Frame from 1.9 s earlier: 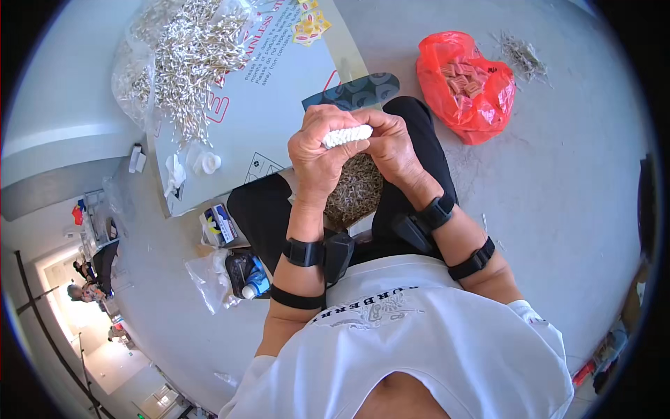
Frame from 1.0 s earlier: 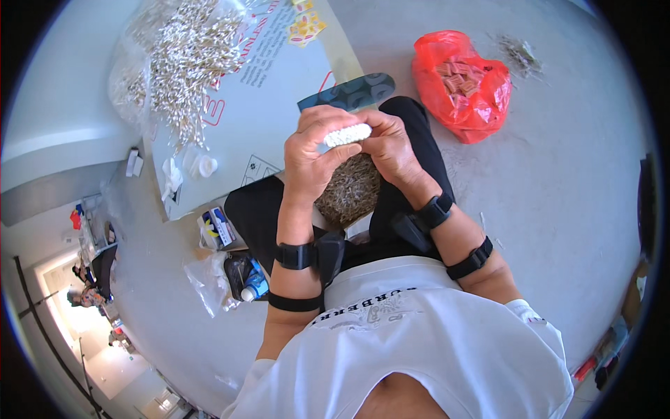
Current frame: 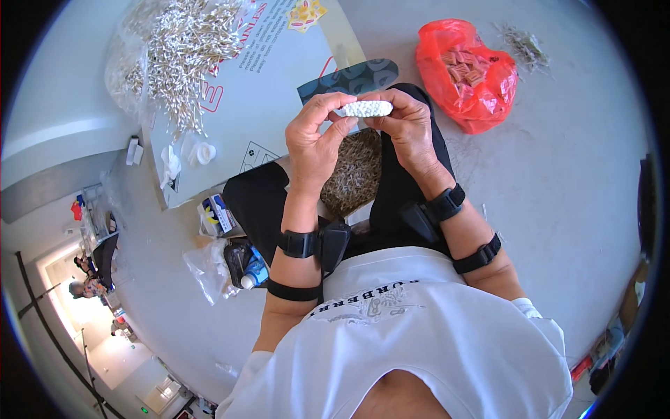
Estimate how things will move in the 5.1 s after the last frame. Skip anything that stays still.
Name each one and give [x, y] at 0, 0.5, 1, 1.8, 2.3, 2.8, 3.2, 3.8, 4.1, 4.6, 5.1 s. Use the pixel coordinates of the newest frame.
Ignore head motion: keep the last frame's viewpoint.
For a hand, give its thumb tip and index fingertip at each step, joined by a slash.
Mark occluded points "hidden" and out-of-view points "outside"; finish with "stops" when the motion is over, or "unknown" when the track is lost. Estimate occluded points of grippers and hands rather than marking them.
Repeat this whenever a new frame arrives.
filled packet of cotton swabs: [365, 109] [360, 107] [362, 109] [474, 69] hidden hidden hidden hidden hidden hidden hidden
small clear plastic bag: hidden hidden hidden hidden hidden hidden hidden [204, 151] [189, 152] [332, 110] [340, 121]
left hand: [356, 120]/[351, 100] [352, 115]/[348, 97] [337, 101]/[348, 99] [330, 114]/[335, 109] [265, 130]/[269, 130] [219, 145]/[217, 150] [202, 150]/[203, 154] [202, 155]/[201, 159] [195, 160]/[195, 163] [319, 122]/[318, 128] [315, 129]/[314, 136]
right hand: [366, 119]/[364, 101] [362, 123]/[359, 101] [359, 122]/[360, 107] [464, 73]/[460, 71] [392, 97]/[389, 94] [349, 108]/[347, 108] [351, 108]/[350, 108] [354, 107]/[352, 106] [345, 105]/[344, 104] [339, 115]/[340, 113] [361, 100]/[360, 101]

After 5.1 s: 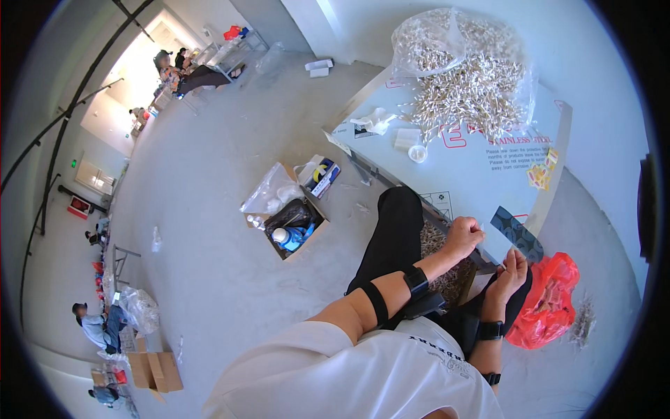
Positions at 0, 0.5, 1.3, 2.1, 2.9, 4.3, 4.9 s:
small clear plastic bag: [494, 247] [493, 258] [510, 254] [555, 265] [547, 260] [537, 252] [533, 249]
left hand: [483, 234]/[475, 236] [491, 260]/[483, 257] [501, 241]/[508, 242] [543, 253]/[548, 252] [539, 242]/[538, 242] [524, 235]/[525, 235] [466, 210]/[472, 200]
right hand: [513, 251]/[511, 251] [498, 251]/[491, 259] [513, 255]/[504, 269] [540, 264]/[539, 269] [525, 255]/[525, 259] [508, 256]/[509, 261] [512, 264]/[516, 268]

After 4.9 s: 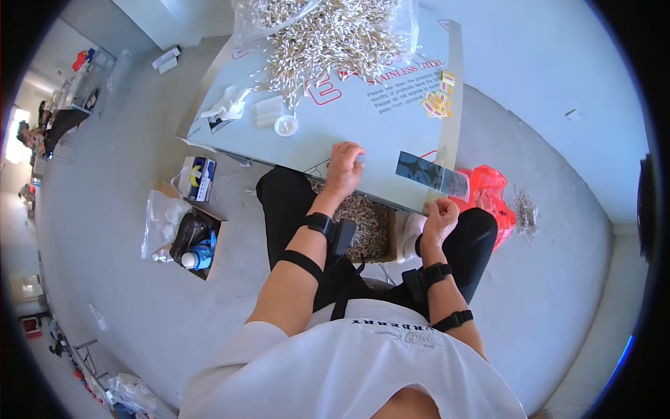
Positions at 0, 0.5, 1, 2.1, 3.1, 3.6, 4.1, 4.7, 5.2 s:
bunch of loose cotton swabs: hidden hidden hidden hidden [367, 143] [362, 150] [362, 154] [366, 157] [375, 161]
left hand: [361, 165]/[364, 153] [363, 140]/[361, 131] [365, 146]/[364, 137] [351, 139]/[354, 118] [354, 140]/[357, 116] [349, 146]/[355, 121] [351, 152]/[358, 140] [360, 154]/[362, 146] [364, 160]/[364, 154]
right hand: [433, 202]/[437, 204] [379, 81]/[394, 87] [373, 75]/[379, 73] [381, 137]/[387, 132] [385, 98]/[388, 93] [363, 158]/[377, 142] [372, 155]/[382, 144] [374, 155]/[378, 150] [393, 124]/[398, 123]

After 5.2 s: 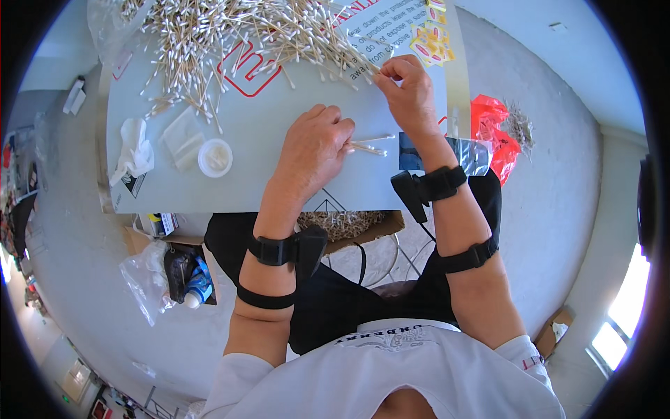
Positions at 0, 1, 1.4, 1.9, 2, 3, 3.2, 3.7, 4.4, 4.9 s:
bunch of loose cotton swabs: [362, 146] [361, 144] [361, 146] [361, 143] [361, 142] [358, 136] [361, 140] [367, 126] [382, 134] [383, 132]
left hand: [346, 149]/[344, 142] [345, 148]/[344, 129] [347, 147]/[347, 129] [345, 149]/[346, 124] [345, 152]/[345, 128] [351, 153]/[353, 104] [367, 166]/[355, 110] [372, 134]/[349, 90] [364, 122]/[355, 94] [371, 151]/[376, 147]
right hand: [374, 81]/[381, 79] [386, 70]/[399, 75] [351, 83]/[356, 81] [364, 107]/[370, 100] [367, 79]/[378, 69] [377, 119]/[372, 111] [397, 130]/[395, 120] [411, 131]/[404, 118] [419, 111]/[416, 98] [419, 125]/[420, 120]

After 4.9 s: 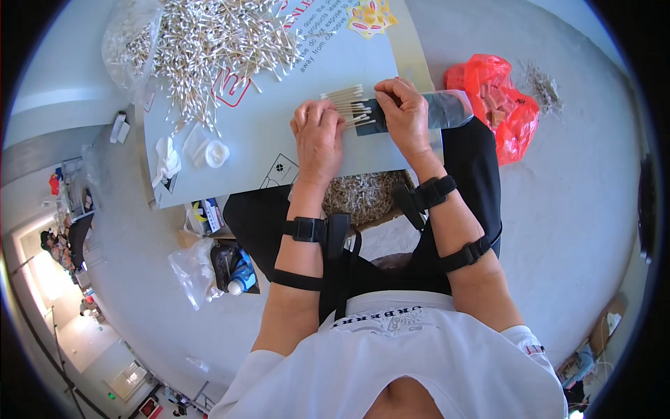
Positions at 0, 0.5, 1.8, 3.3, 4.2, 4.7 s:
bunch of loose cotton swabs: [349, 108] [353, 109] [348, 112] [349, 110] [361, 110] [362, 111]
left hand: [343, 127]/[343, 123] [349, 117]/[346, 112] [324, 133]/[319, 137] [329, 91]/[336, 87] [344, 106]/[322, 76] [375, 127]/[348, 87]
right hand: [380, 93]/[380, 89] [373, 103]/[375, 95] [377, 107]/[374, 102] [384, 100]/[383, 90] [389, 96]/[387, 74] [385, 116]/[377, 90]

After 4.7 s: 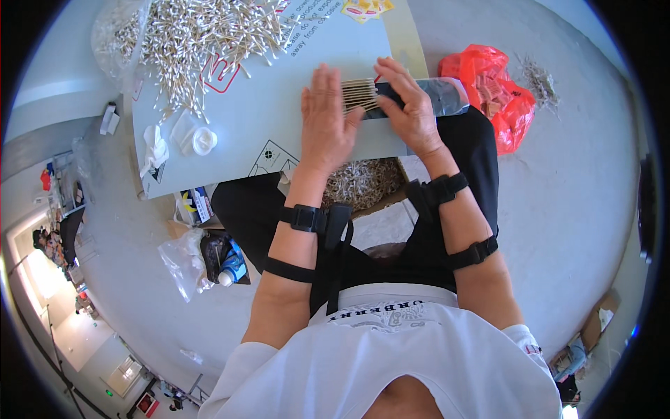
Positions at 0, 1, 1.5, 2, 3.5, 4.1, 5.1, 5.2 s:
small clear plastic bag: [448, 96] [448, 96] [448, 96] [448, 96] [448, 96] [435, 95] stops
bunch of loose cotton swabs: [354, 95] [366, 94] [369, 95] [365, 95] [370, 96] [374, 98] [387, 95] [389, 96]
left hand: [368, 113]/[340, 71] [338, 75]/[324, 56] [364, 118]/[346, 67] [353, 120]/[352, 112] [386, 120]/[367, 76] [390, 126]/[371, 80] [409, 121]/[383, 78] [411, 121]/[386, 78]
right hand: [378, 101]/[370, 74] [388, 74]/[386, 59] [397, 68]/[389, 53] [390, 90]/[392, 75] [388, 97]/[385, 66] [423, 94]/[428, 93] [424, 99]/[429, 99] [424, 97]/[428, 99]

